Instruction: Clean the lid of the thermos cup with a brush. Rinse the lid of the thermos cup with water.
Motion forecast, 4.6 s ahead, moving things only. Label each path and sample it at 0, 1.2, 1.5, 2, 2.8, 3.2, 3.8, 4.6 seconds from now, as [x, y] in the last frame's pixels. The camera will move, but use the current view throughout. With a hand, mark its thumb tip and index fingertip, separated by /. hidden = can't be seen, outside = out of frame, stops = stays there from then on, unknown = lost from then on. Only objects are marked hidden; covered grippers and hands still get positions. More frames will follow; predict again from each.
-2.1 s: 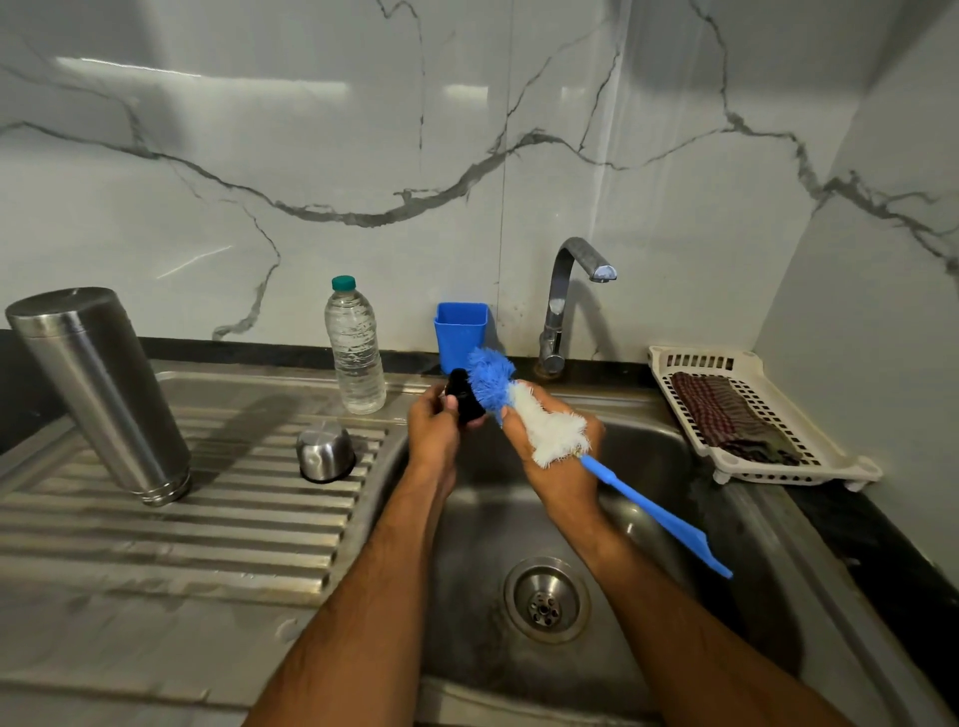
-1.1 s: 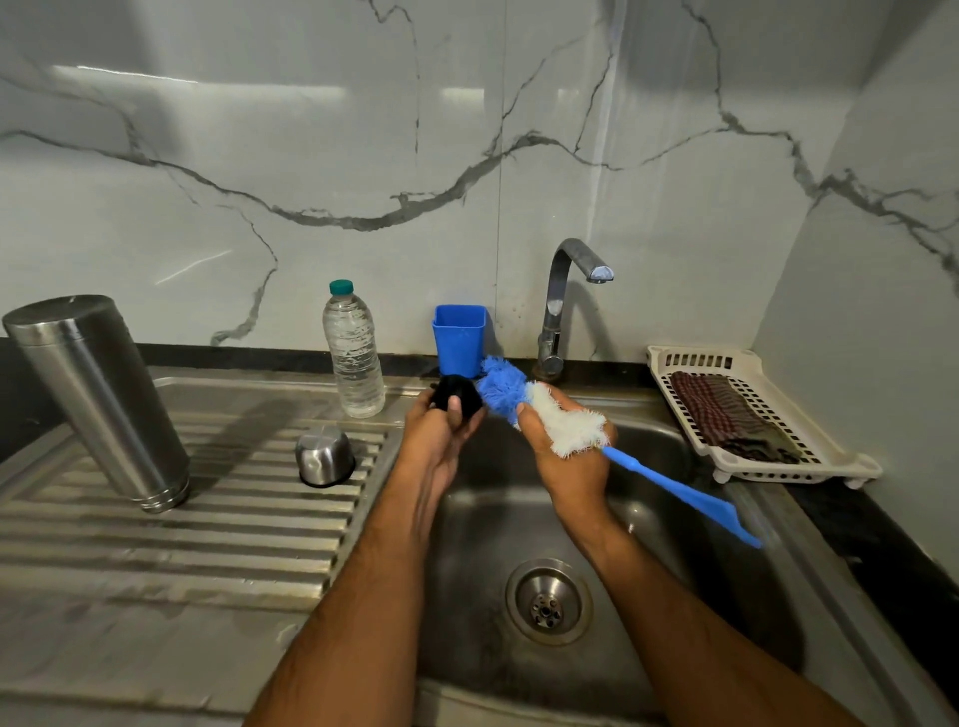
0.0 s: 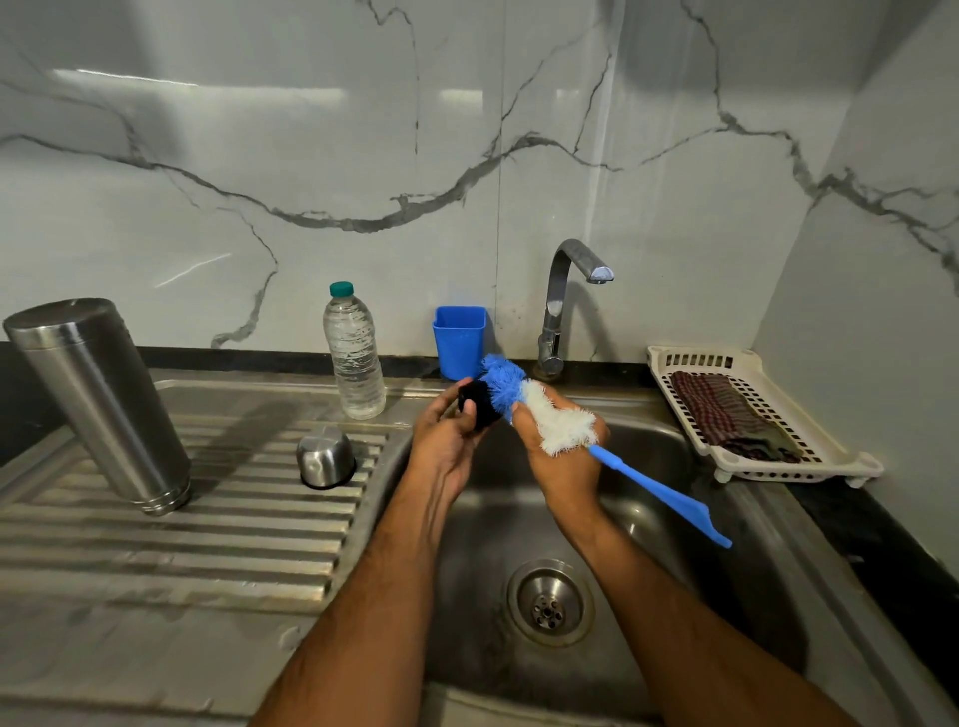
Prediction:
blue and white bottle brush: [584, 444] [566, 453] [570, 455] [566, 448] [498, 167] [470, 173] [464, 253] [462, 249]
black thermos stopper lid: [477, 403] [466, 409] [470, 406] [460, 408] [455, 400] [462, 397] [464, 400] [497, 410]
left hand: [473, 413]/[471, 392] [462, 411]/[468, 402] [459, 401]/[470, 398] [464, 387]/[465, 400] [467, 385]/[438, 392] [474, 384]/[444, 388] [478, 385]/[448, 388] [515, 400]/[484, 395]
right hand: [520, 401]/[520, 401] [507, 406]/[511, 419] [517, 419]/[517, 397] [507, 406]/[512, 402] [465, 244]/[496, 235] [454, 231]/[470, 224] [454, 298]/[470, 288] [557, 331]/[558, 328]

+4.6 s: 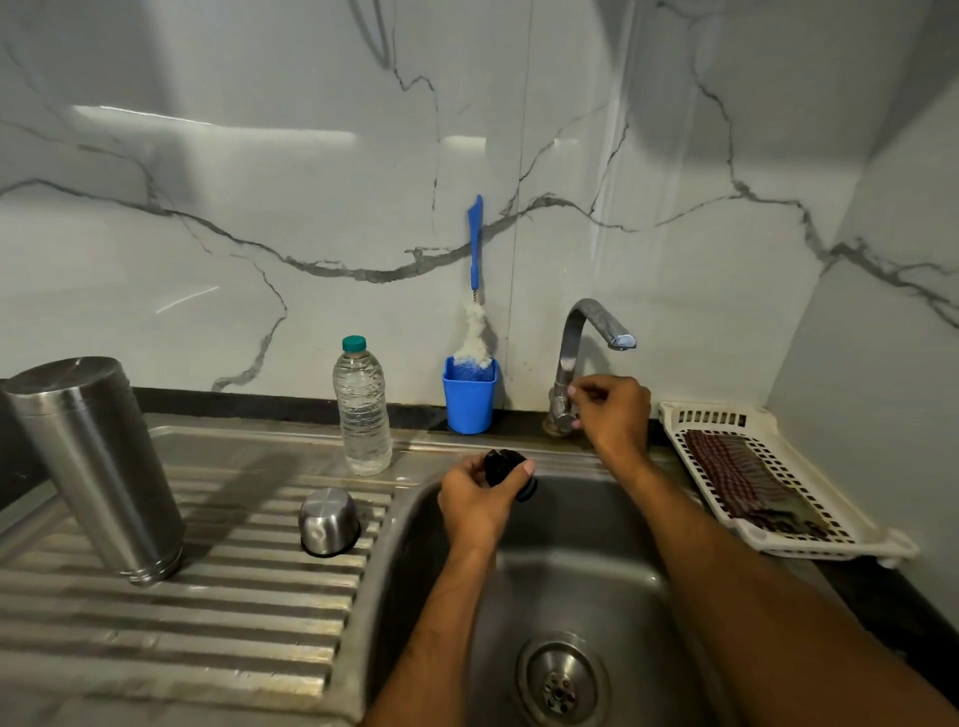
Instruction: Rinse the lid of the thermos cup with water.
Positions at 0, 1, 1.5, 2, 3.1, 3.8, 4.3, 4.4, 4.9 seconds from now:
black thermos stopper lid: [509, 472] [580, 491] [581, 509] [580, 516] [582, 509] [579, 518] stops
left hand: [529, 462]/[495, 454] [605, 487]/[570, 472] [610, 514]/[579, 488] [592, 535]/[577, 496] [586, 514]/[567, 491] [572, 519]/[564, 518] [569, 528]/[567, 525] [570, 499]/[571, 521] [569, 502]/[568, 514]
right hand: [571, 389]/[571, 386] [567, 397]/[560, 396] [577, 404]/[575, 393] [604, 519]/[586, 501] [605, 506]/[590, 499] [595, 526]/[587, 506] [588, 537]/[585, 508] [589, 532]/[586, 501] [593, 536]/[590, 499]

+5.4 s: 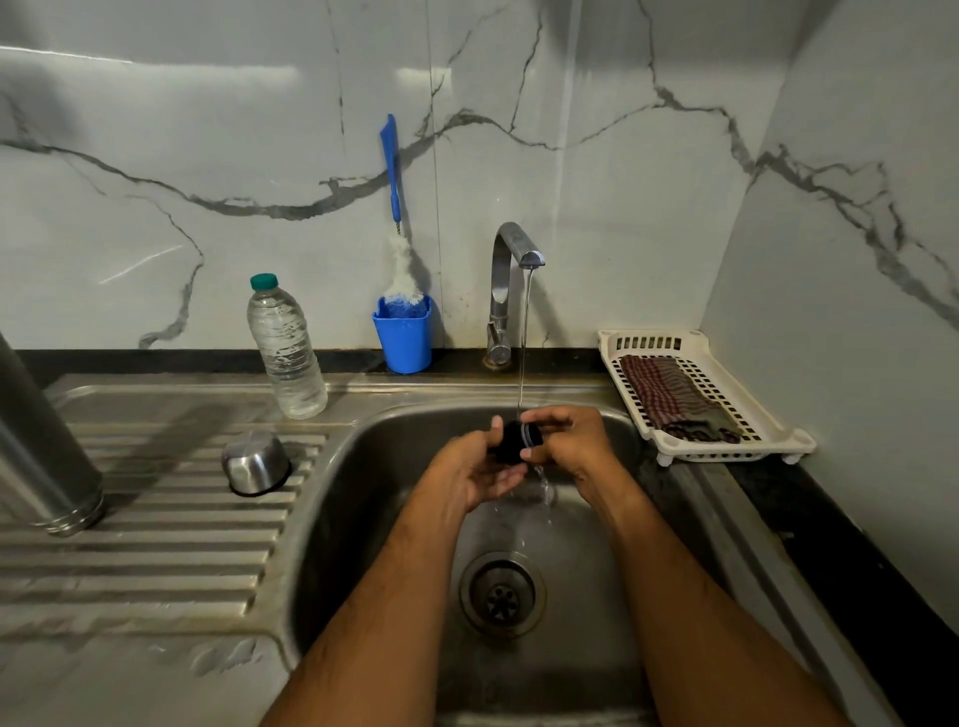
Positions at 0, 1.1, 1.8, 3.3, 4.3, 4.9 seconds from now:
black thermos stopper lid: [514, 442] [514, 442] [510, 438] [516, 451] [513, 449] [494, 425]
left hand: [506, 426]/[508, 447] [494, 471]/[506, 437] [491, 454]/[504, 453] [534, 460]/[505, 433] [531, 462]/[509, 433] [516, 444]/[493, 413]
right hand: [523, 457]/[521, 420] [520, 462]/[523, 425] [514, 465]/[520, 418] [501, 340]/[503, 328] [506, 330]/[507, 322] [504, 412]/[503, 410]

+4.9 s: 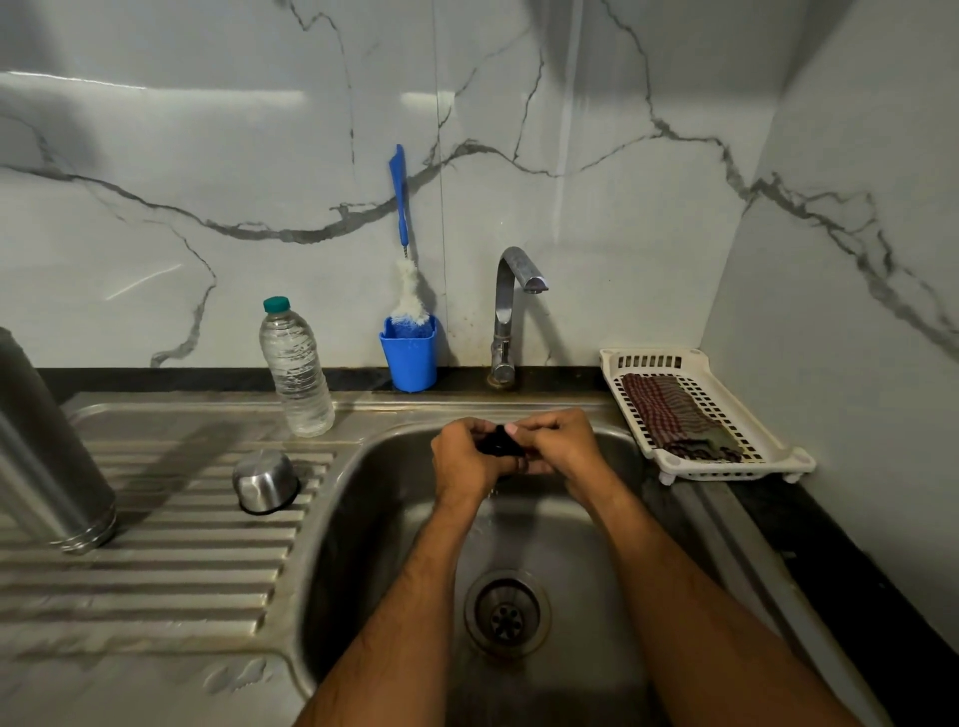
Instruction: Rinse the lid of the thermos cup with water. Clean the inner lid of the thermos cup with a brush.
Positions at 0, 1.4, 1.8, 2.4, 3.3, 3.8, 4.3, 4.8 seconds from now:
black thermos stopper lid: [499, 444] [454, 444] [355, 434] [167, 504] [161, 523] stops
steel thermos cup lid: [265, 481] [265, 481] [265, 481] hidden hidden [285, 486] [296, 478] [397, 424]
left hand: [521, 463]/[498, 432] [469, 451]/[467, 436] [381, 464]/[347, 412] [151, 532]/[140, 486] [133, 531]/[122, 493] [264, 462]/[245, 424] [295, 464]/[270, 454] [383, 407]/[374, 416]
right hand: [509, 431]/[508, 429] [450, 453]/[449, 442] [368, 458]/[369, 418] [160, 539]/[173, 481] [157, 541]/[177, 478] [270, 486]/[292, 430] [288, 482]/[284, 441] [389, 420]/[400, 376]

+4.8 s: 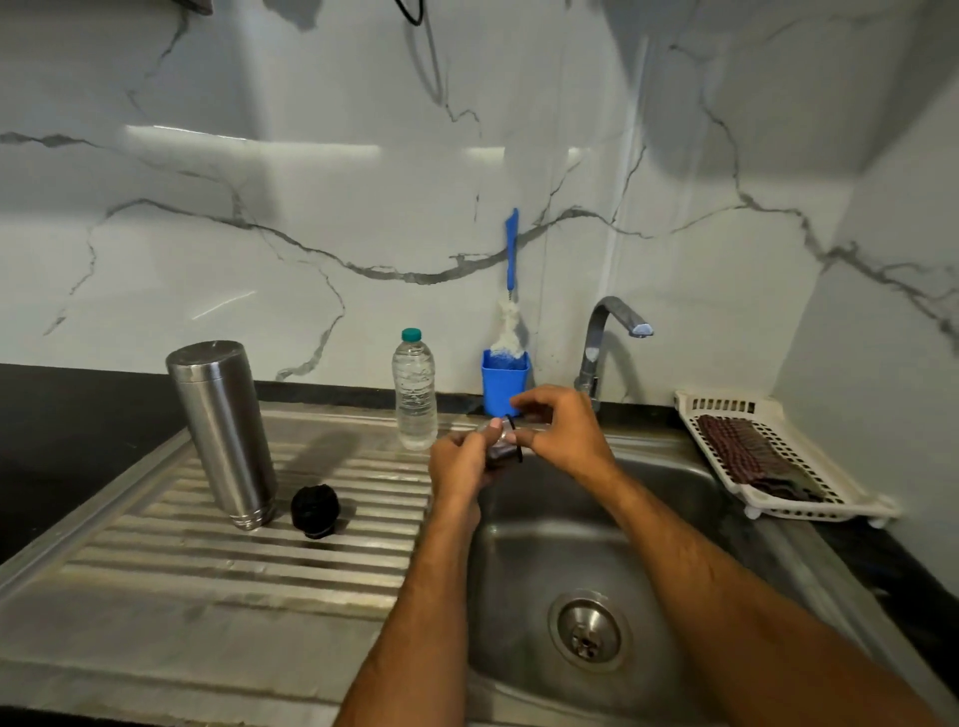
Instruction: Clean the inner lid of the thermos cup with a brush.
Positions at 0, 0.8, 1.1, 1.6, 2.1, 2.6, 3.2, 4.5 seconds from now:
blue and white bottle brush: [509, 301] [510, 301] [503, 302] [552, 262] [587, 322] [599, 401] [577, 495] [599, 498]
steel thermos cup lid: [503, 444] [487, 426] [492, 429] [497, 434] [497, 436] [501, 430] [481, 429] [498, 425]
left hand: [500, 427]/[491, 434] [486, 421]/[477, 422] [489, 424]/[481, 425] [488, 427]/[489, 428] [484, 427]/[494, 428] [490, 434]/[495, 428] [480, 407]/[494, 421] [517, 414]/[503, 411]
right hand: [505, 438]/[514, 402] [492, 341]/[514, 336] [491, 353]/[507, 342] [517, 304]/[533, 300] [531, 369]/[549, 358] [555, 430]/[550, 425] [532, 473]/[533, 434] [562, 476]/[559, 482]

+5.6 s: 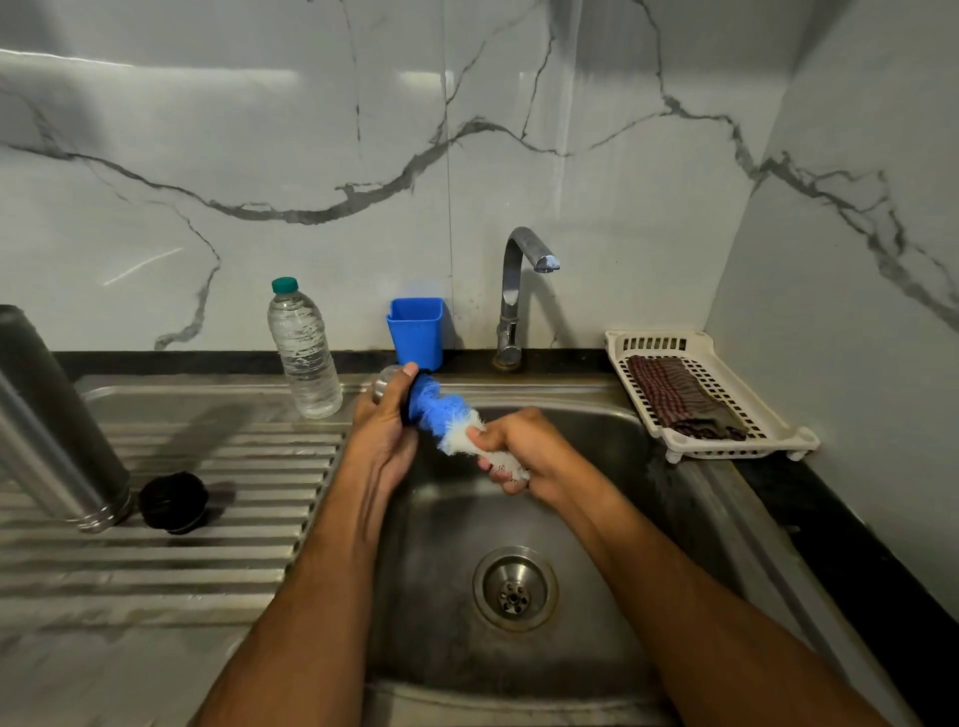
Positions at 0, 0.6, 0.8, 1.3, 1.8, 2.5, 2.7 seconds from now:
blue and white bottle brush: [509, 465] [498, 470] [531, 448] [525, 449] [525, 446] [498, 472] [522, 457]
steel thermos cup lid: [402, 393] [406, 390] [420, 405] [414, 406] [414, 409] [418, 400] [421, 405]
left hand: [422, 370]/[413, 370] [421, 369]/[419, 368] [399, 366]/[415, 387] [385, 363]/[412, 385] [389, 363]/[411, 389] [417, 370]/[412, 382] [395, 368]/[420, 392]
right hand: [471, 439]/[469, 445] [461, 438]/[458, 446] [484, 434]/[490, 426] [479, 432]/[486, 427] [478, 438]/[484, 429] [464, 444]/[459, 457] [480, 434]/[486, 436]

